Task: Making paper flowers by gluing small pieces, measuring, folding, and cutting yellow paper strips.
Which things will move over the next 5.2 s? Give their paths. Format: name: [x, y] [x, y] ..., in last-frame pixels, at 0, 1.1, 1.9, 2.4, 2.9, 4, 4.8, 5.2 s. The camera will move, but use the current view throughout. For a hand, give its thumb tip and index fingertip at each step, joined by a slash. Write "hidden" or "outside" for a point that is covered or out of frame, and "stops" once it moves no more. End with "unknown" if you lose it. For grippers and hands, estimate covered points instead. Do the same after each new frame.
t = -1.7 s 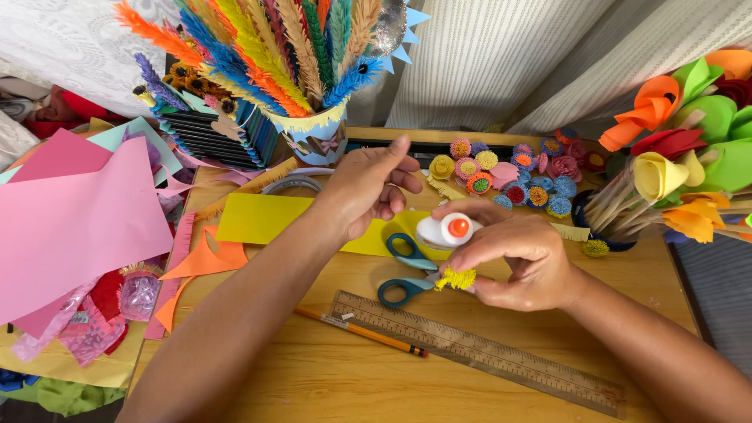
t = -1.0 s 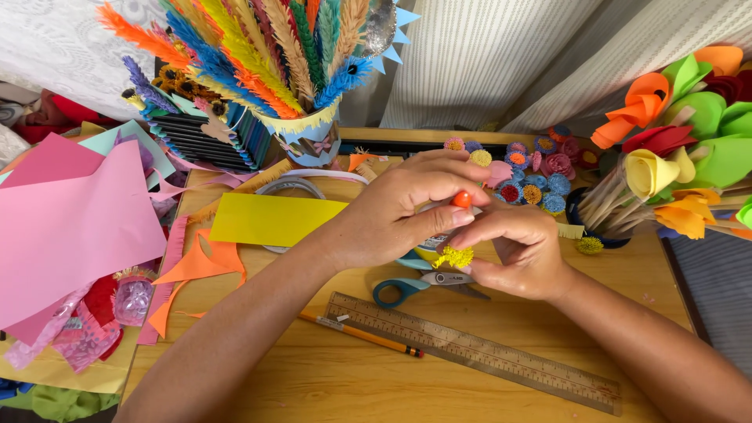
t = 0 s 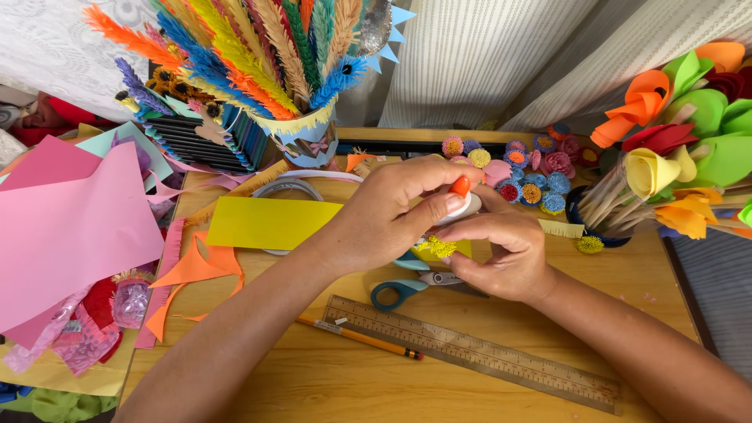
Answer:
white glue bottle with orange cap: [456, 209] [442, 211] [470, 193] [426, 162] [396, 145] [411, 147] [438, 175] [516, 142]
small rolled yellow fringed paper flower: [438, 247] [437, 249] [522, 170] [551, 157] [515, 171] [506, 169] [528, 187] [521, 173]
left hand: [460, 194]/[483, 181] [472, 201]/[460, 195] [468, 246]/[473, 201] [421, 191]/[391, 156] [408, 152]/[396, 112] [420, 170]/[408, 111] [448, 180]/[415, 139] [456, 175]/[464, 143]
right hand: [448, 246]/[442, 235] [445, 247]/[439, 233] [533, 183]/[525, 157] [559, 167]/[553, 145] [521, 183]/[519, 158] [513, 179]/[514, 161] [534, 202]/[533, 176] [529, 188]/[534, 159]

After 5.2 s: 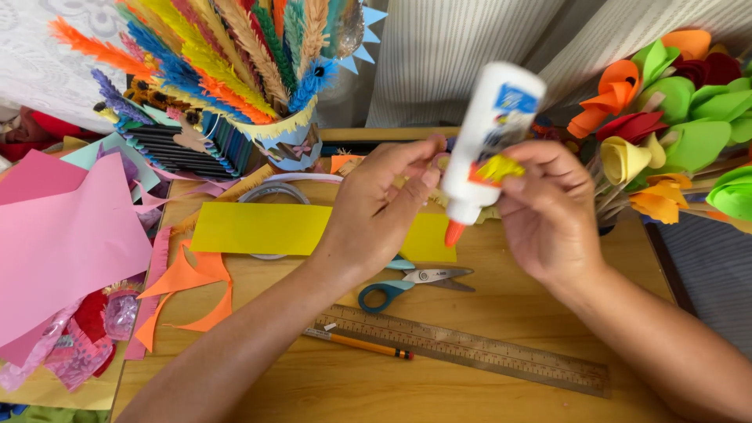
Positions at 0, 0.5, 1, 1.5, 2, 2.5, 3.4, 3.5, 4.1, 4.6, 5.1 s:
white glue bottle with orange cap: [493, 139] [519, 131] [500, 144] [455, 163] [346, 117] stops
small rolled yellow fringed paper flower: [501, 169] [530, 168] [518, 181] [495, 182] [474, 173] [467, 192] [468, 199] stops
left hand: [433, 174]/[441, 142] [473, 243]/[479, 239] [470, 242]/[464, 244] [429, 217]/[412, 199] [397, 155]/[377, 135] [387, 140]/[376, 118] [388, 140]/[376, 128] [389, 142]/[378, 128] [390, 142]/[376, 133] [392, 145]/[375, 140] [397, 154]/[386, 148]
right hand: [508, 184]/[512, 155] [537, 184]/[541, 157] [524, 197]/[526, 166] [503, 192]/[504, 167] [484, 185]/[482, 162] [476, 204]/[477, 178] [480, 209]/[475, 184] stops

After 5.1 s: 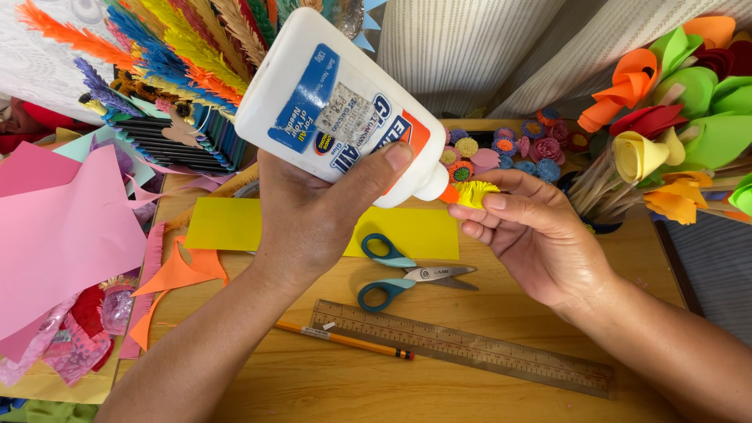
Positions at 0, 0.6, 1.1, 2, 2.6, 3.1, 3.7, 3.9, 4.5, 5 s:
white glue bottle with orange cap: [342, 113] [334, 112] [439, 163] hidden hidden [384, 136] stops
small rolled yellow fringed paper flower: [476, 194] [475, 196] [491, 148] [493, 152] [509, 165] [503, 177] [510, 185] [505, 184] [518, 168] [502, 180]
left hand: [399, 149]/[388, 142] [391, 146]/[376, 137] [393, 159]/[406, 147] [398, 133]/[398, 129] [501, 123]/[498, 112] [493, 194]/[518, 96] [489, 162]/[496, 101] [478, 169]/[494, 114] [509, 181]/[529, 117] [484, 175]/[490, 100]
right hand: [488, 204]/[483, 177] [492, 204]/[479, 180] [499, 158]/[505, 138] [503, 163]/[497, 141] [507, 182]/[524, 149] [498, 200]/[519, 154] [503, 203]/[524, 155] [500, 204]/[518, 157] [520, 180]/[513, 139] [501, 197]/[512, 168]

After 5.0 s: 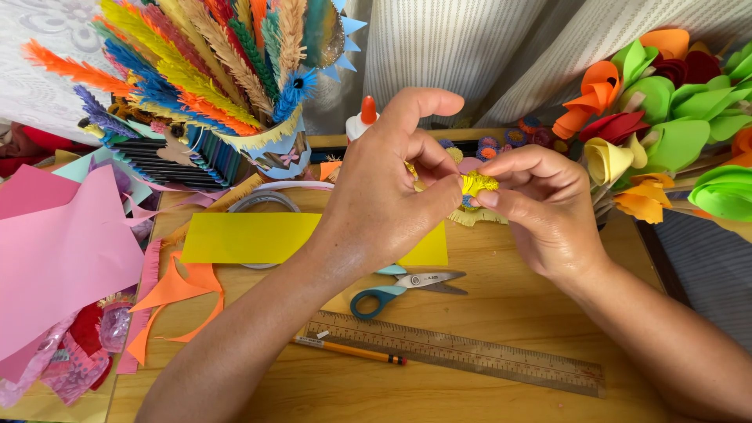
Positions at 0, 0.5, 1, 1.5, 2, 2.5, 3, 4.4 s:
small rolled yellow fringed paper flower: [477, 184] [480, 185] [483, 186] [486, 187] [490, 187] [494, 187] [488, 192] [485, 192]
left hand: [458, 181]/[460, 110] [489, 173]/[552, 141] [484, 170]/[543, 136] [487, 197]/[499, 124] [473, 153]/[552, 128] [481, 169]/[530, 121] [470, 189]/[515, 133] [467, 183]/[511, 133]
right hand: [479, 201]/[488, 173] [496, 182]/[503, 179] [485, 195]/[481, 143] [498, 195]/[467, 139] [483, 200]/[479, 125] [482, 203]/[462, 151] [493, 204]/[458, 154] [486, 204]/[463, 143]

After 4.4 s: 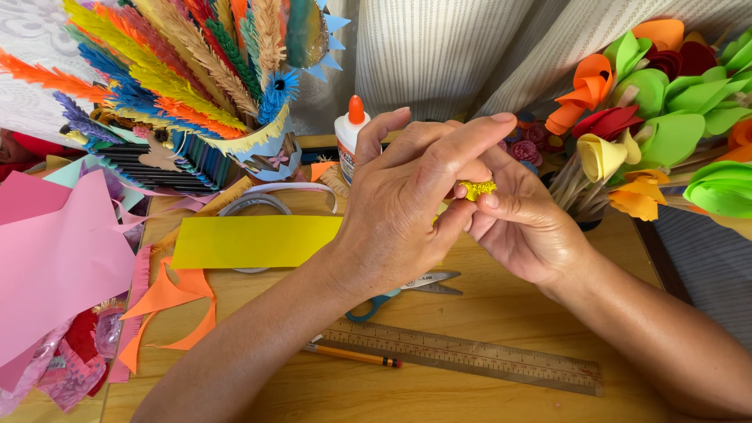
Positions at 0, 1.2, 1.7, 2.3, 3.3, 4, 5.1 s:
left hand: [459, 181]/[501, 129] [470, 182]/[474, 141] [476, 205]/[470, 189] [459, 196]/[474, 160] [455, 180]/[470, 161] [465, 180]/[463, 180] [469, 191]/[473, 203]
right hand: [478, 202]/[455, 140] [484, 191]/[561, 110] [473, 192]/[531, 141] [476, 199]/[482, 169] [475, 196]/[484, 170] [494, 192]/[509, 157] [493, 198]/[508, 154]

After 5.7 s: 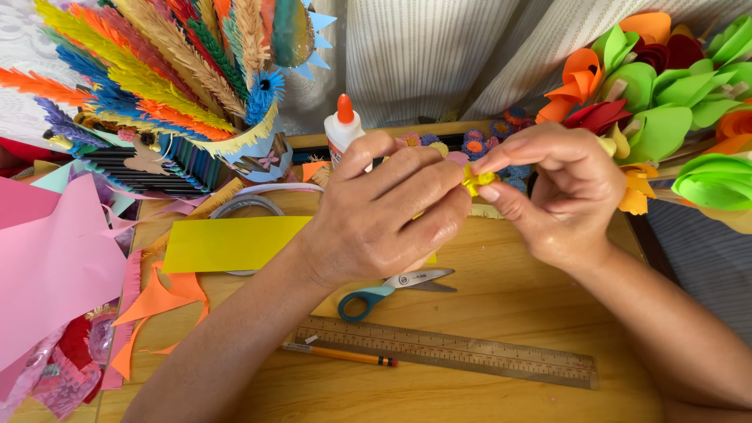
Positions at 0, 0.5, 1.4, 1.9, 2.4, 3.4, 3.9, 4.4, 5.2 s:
small rolled yellow fringed paper flower: [477, 180] [510, 211] [499, 218] [507, 219] [509, 209] [509, 227] [494, 212] [492, 219] [495, 209]
left hand: [463, 185]/[454, 202] [481, 187]/[493, 208] [502, 243]/[497, 238] [499, 229]/[508, 229] [494, 207]/[509, 202] [503, 227]/[499, 198] [486, 219]/[486, 185] [483, 219]/[492, 196] [476, 205]/[489, 201]
right hand: [482, 185]/[517, 157] [516, 218]/[574, 188] [494, 236]/[555, 197] [509, 233]/[565, 182] [501, 242]/[553, 179] [501, 229]/[510, 218] [494, 225]/[510, 174] [495, 213]/[503, 184] [494, 224]/[503, 196]

